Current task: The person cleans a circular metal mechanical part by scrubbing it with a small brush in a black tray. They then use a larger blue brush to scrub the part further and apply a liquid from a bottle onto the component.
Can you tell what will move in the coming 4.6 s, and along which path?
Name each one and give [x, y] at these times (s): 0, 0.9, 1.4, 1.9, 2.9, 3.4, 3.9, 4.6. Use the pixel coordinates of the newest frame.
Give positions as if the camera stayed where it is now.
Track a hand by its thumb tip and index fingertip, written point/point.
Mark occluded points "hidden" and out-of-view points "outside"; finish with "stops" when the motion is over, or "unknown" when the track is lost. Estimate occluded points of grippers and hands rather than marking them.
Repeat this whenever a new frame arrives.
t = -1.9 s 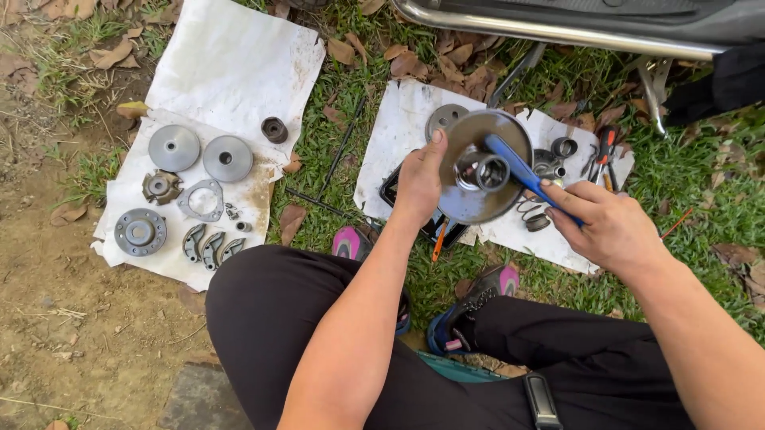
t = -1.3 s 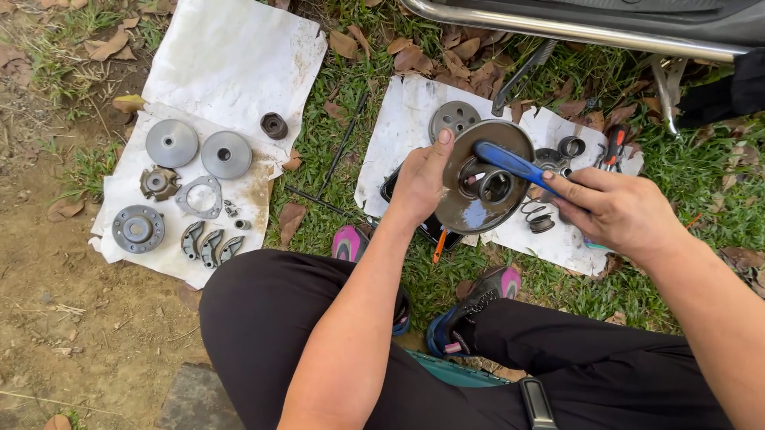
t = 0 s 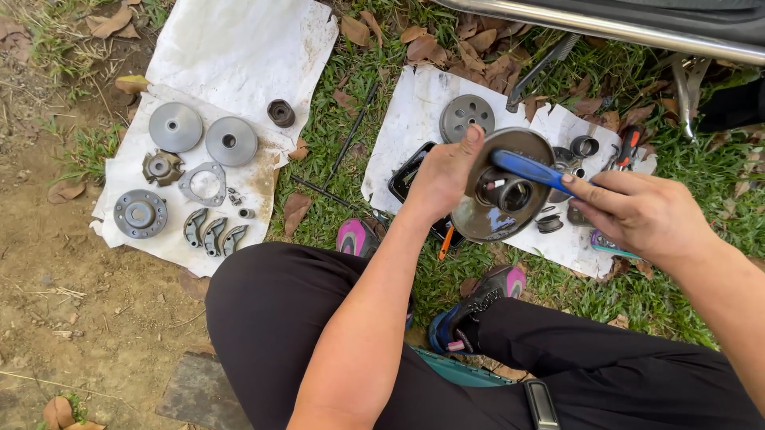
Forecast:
round metal pulley plate with hub: [503, 185] [500, 173] [492, 204] [491, 203] [502, 159] [496, 173] [495, 149] [501, 146]
large blue scrub brush: [556, 179] [560, 181] [533, 185] [526, 185] [540, 178] [535, 165] [516, 188] [529, 187]
left hand: [474, 133]/[455, 177] [476, 130]/[449, 173] [483, 139]/[462, 189] [480, 140]/[469, 195] [462, 134]/[482, 142] [466, 131]/[480, 135] [457, 131]/[469, 126] [455, 129]/[479, 124]
right hand: [578, 206]/[567, 182] [581, 211]/[574, 184] [565, 201]/[540, 182] [550, 198]/[529, 183] [549, 211]/[550, 188] [552, 189]/[538, 175] [507, 224]/[509, 200] [526, 215]/[533, 194]

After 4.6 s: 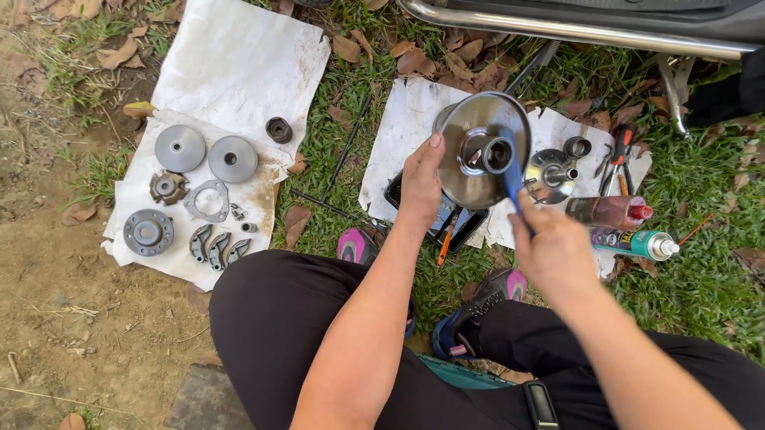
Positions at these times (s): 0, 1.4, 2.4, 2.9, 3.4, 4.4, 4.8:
round metal pulley plate with hub: [484, 150] [471, 159] [464, 156] [467, 147] [476, 179] [474, 175] [483, 178]
large blue scrub brush: [515, 189] [505, 198] [496, 187] [492, 192] [515, 173] [519, 167] [522, 170]
left hand: [438, 137]/[462, 130] [442, 166]/[446, 141] [419, 148]/[428, 138] [423, 151]/[432, 137] [447, 150]/[465, 145] [445, 147]/[464, 145] [450, 150]/[472, 154]
right hand: [514, 216]/[521, 195] [503, 230]/[507, 204] [491, 223]/[492, 197] [485, 225]/[490, 203] [530, 207]/[520, 179] [538, 199]/[523, 171] [543, 206]/[527, 173]

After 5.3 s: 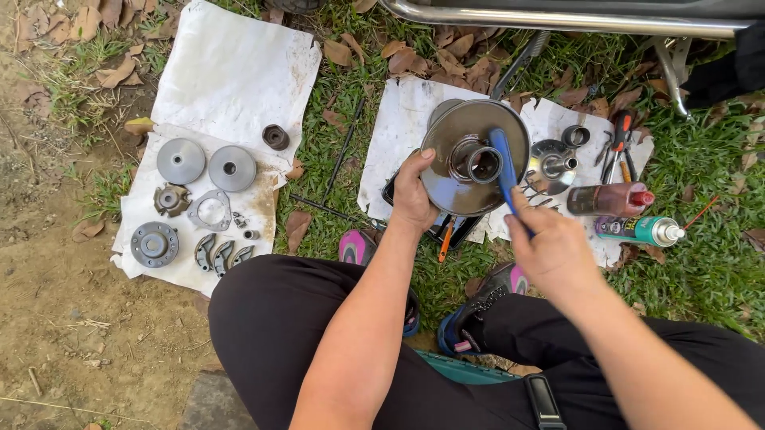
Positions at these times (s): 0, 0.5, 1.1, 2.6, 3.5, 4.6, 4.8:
round metal pulley plate with hub: [475, 158] [480, 160] [468, 157] [459, 144] [467, 139] [459, 144] [451, 139]
large blue scrub brush: [509, 186] [515, 156] [508, 178] [490, 184] [510, 165] [487, 160] [468, 194]
left hand: [432, 150]/[452, 146] [438, 144]/[457, 143] [426, 139]/[444, 126] [421, 155]/[426, 138] [428, 159]/[433, 129] [410, 141]/[431, 131] [404, 145]/[418, 132]
right hand: [510, 223]/[507, 197] [534, 186]/[518, 167] [513, 214]/[507, 186] [486, 216]/[487, 194] [496, 188]/[511, 145] [482, 183]/[494, 169] [464, 209]/[475, 199]

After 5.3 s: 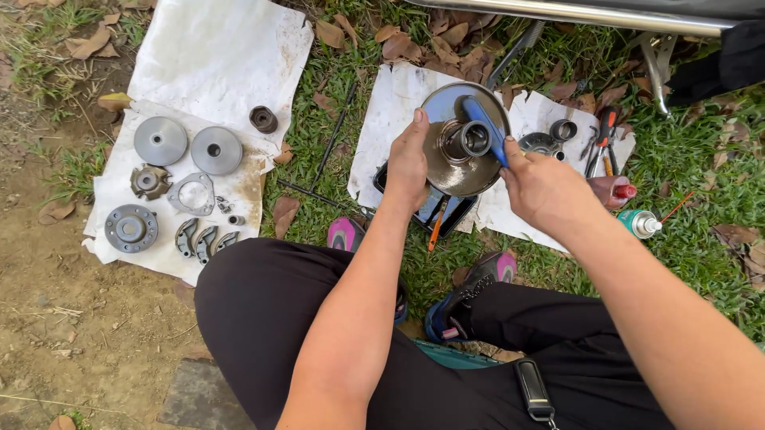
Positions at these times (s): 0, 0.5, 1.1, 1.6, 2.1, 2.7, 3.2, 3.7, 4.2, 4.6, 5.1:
round metal pulley plate with hub: [464, 140] [458, 135] [462, 135] [458, 136] [478, 168] [481, 178] [488, 180] [485, 196] [493, 174] [475, 139] [484, 138]
large blue scrub brush: [498, 146] [484, 159] [491, 156] [475, 179] [523, 165] [528, 162] [537, 171] [504, 170] [540, 171] [499, 174] [524, 145]
left hand: [421, 112]/[426, 115] [415, 133]/[415, 123] [432, 121]/[432, 115] [425, 132]/[421, 119] [453, 121]/[459, 122] [449, 115]/[467, 167] [459, 123]/[441, 154] [472, 133]/[462, 178] [469, 132]/[475, 129] [438, 118]/[455, 118] [462, 116]/[464, 116]
right hand: [506, 174]/[509, 144] [474, 175]/[481, 172] [487, 170]/[497, 172] [465, 190]/[473, 197] [534, 190]/[526, 151] [551, 189]/[533, 147] [558, 188]/[545, 154] [544, 181]/[494, 158] [552, 194]/[548, 161] [490, 203]/[506, 185] [531, 178]/[531, 143]

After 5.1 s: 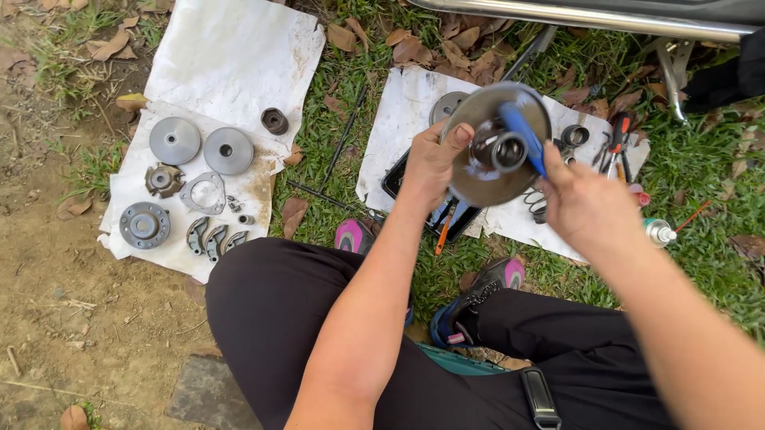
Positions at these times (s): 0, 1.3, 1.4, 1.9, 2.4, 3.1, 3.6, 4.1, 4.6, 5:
round metal pulley plate with hub: [496, 145] [502, 171] [498, 159] [499, 158] [492, 148] [476, 130] [477, 134] [502, 175] [501, 181] [477, 152]
large blue scrub brush: [537, 153] [525, 150] [533, 149] [521, 141] [522, 140] [504, 156] [505, 148] [544, 149] [532, 156] [584, 142]
left hand: [475, 123]/[477, 122] [442, 130]/[482, 137] [438, 131]/[469, 128] [453, 127]/[467, 127] [437, 121]/[462, 123] [418, 114]/[454, 117] [425, 118]/[449, 116] [446, 113]/[504, 142] [463, 115]/[496, 142] [417, 113]/[446, 123]
right hand: [543, 186]/[544, 150] [542, 167]/[529, 133] [540, 168]/[541, 132] [538, 162]/[528, 127] [533, 167]/[534, 129] [503, 188]/[518, 169] [502, 179]/[520, 151] [584, 161]/[544, 131] [575, 170]/[534, 138] [582, 177]/[575, 145]

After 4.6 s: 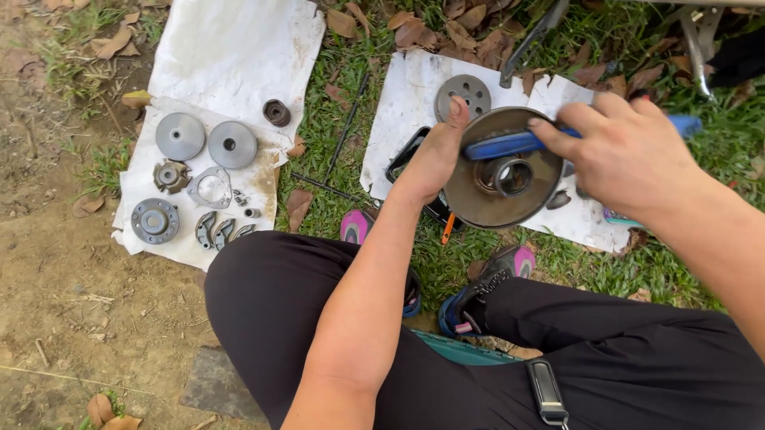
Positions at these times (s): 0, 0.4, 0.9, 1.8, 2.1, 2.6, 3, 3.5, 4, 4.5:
round metal pulley plate with hub: [503, 168] [480, 138] [445, 117] [441, 159] [441, 167] [445, 167] [450, 169] [449, 171] [451, 170] [448, 160]
large blue scrub brush: [538, 141] [594, 123] [545, 162] [480, 188] stops
squeeze bottle with red cap: [583, 189] [583, 189] [583, 189] [583, 189] [687, 172] outside outside [584, 167] [564, 144] [586, 152]
left hand: [459, 100]/[499, 128] [415, 100]/[448, 109] [379, 84]/[419, 90] [434, 133]/[423, 137] [431, 146]/[415, 147] [417, 149]/[421, 150] [438, 136]/[442, 138] [451, 145]/[445, 146] [447, 150]/[447, 150] [447, 143]/[448, 143]
right hand: [583, 155]/[540, 121] [592, 162]/[584, 127] [547, 173]/[542, 154] [539, 208]/[544, 204] [586, 191]/[620, 212] [637, 161]/[666, 165] [659, 174]/[678, 130] [521, 201]/[522, 170] [527, 178]/[523, 153] [537, 176]/[535, 151]

